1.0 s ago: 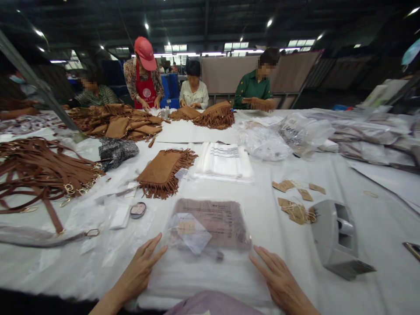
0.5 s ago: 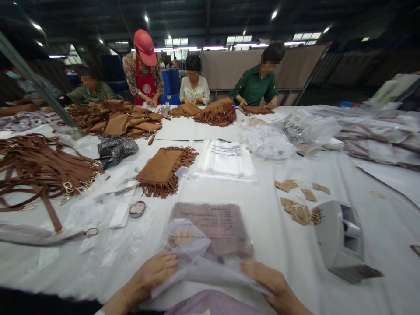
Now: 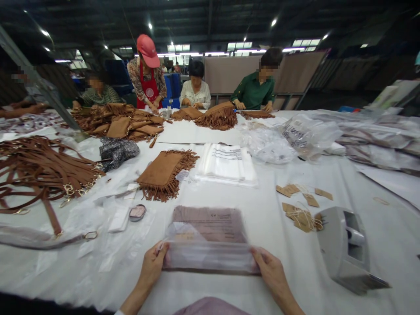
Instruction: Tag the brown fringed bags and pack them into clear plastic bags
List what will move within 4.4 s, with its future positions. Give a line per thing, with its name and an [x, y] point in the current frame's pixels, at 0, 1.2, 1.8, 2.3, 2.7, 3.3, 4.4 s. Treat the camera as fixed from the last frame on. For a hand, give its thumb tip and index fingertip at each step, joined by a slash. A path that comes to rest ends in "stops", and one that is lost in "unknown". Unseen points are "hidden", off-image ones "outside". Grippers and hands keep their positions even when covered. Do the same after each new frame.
brown bag in clear plastic packaging: [207, 240] [206, 243] [202, 245] [204, 244] [204, 242] [202, 247] [203, 242]
piece of clear tape: hidden hidden hidden hidden [374, 274] [362, 306] [226, 224]
left hand: [167, 241]/[165, 256] [163, 241]/[163, 247] [228, 274]/[234, 253] [228, 273]/[238, 259] [227, 271]/[237, 258] [227, 274]/[236, 258] [229, 276]/[236, 256]
right hand: [253, 247]/[252, 259] [248, 245]/[250, 254] [248, 243]/[251, 248] [385, 274]/[382, 273] [384, 275]/[378, 278] [360, 297]/[350, 300] [223, 231]/[230, 228]

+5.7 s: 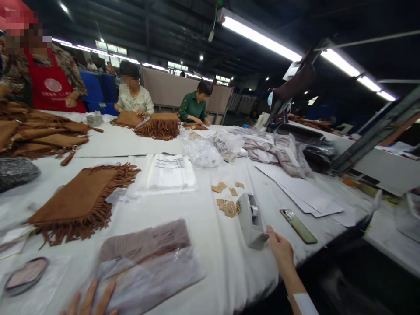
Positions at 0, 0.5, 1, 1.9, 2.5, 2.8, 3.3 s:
brown bag in clear plastic packaging: hidden hidden hidden [147, 264] [143, 264] [151, 259] [147, 280]
piece of clear tape: hidden [266, 237] [259, 256] [103, 269] hidden hidden hidden
right hand: [269, 227]/[268, 233] [270, 239]/[268, 242] [261, 253]/[261, 258] [111, 274]/[111, 274] [162, 214]/[167, 210] [185, 230]/[193, 223] [180, 240]/[181, 248]

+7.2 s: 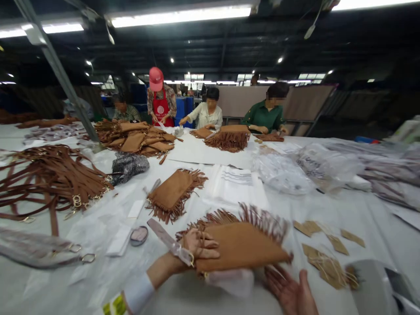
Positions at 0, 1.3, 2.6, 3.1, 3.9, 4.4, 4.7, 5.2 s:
brown fringed bag: [240, 245] [241, 291] hidden [230, 297] [233, 292] [231, 287] stops
brown paper tag with string: hidden hidden [333, 275] [320, 277] outside [199, 309] [197, 294] [181, 295]
left hand: [209, 249]/[208, 251] [190, 281]/[192, 257] unknown
right hand: [301, 270]/[276, 273] [279, 310]/[279, 306] [343, 267]/[338, 272] [315, 265]/[307, 274] outside [198, 307]/outside [197, 289]/[196, 297] [183, 293]/[182, 303]

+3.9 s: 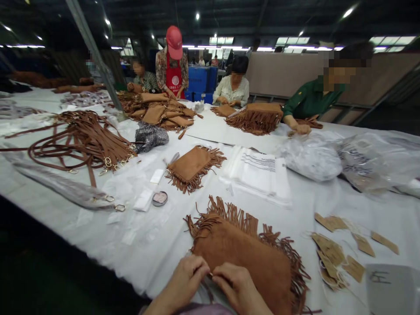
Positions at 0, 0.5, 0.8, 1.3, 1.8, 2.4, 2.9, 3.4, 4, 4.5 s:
brown fringed bag: [244, 261] [242, 256] [244, 257] [243, 255] [244, 256] [245, 253] stops
brown paper tag with string: [211, 275] [216, 266] [211, 255] [198, 252] [191, 256] [191, 240] [212, 281] [192, 251] [204, 250] [202, 250]
left hand: [206, 262]/[205, 275] [189, 257]/[191, 254] [193, 246]/[192, 252] [191, 252]/[191, 249] [193, 254]/[194, 253] [189, 227]/[189, 232] [194, 244]/[195, 247] [185, 231]/[185, 237] [203, 260]/[210, 243] [204, 250]/[207, 258]
right hand: [212, 274]/[211, 284] [216, 265]/[219, 280] [212, 251]/[210, 256] [201, 251]/[199, 258] [196, 253]/[195, 261] [192, 242]/[191, 248] [194, 238]/[195, 247] [204, 264]/[197, 259] [207, 240]/[200, 239] [206, 241]/[207, 236]

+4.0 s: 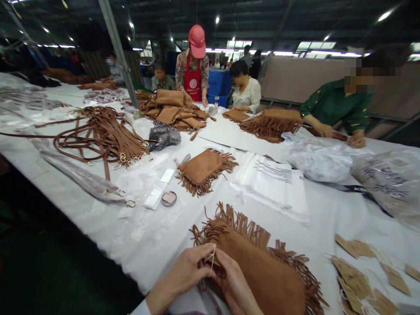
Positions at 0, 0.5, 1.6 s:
brown fringed bag: [255, 270] [254, 269] [251, 283]
brown paper tag with string: [213, 261] [211, 259] [182, 226]
left hand: [211, 271]/[219, 254] [212, 260]/[215, 269] [181, 246]/[180, 249]
right hand: [217, 250]/[209, 248] [216, 252]/[215, 245] outside

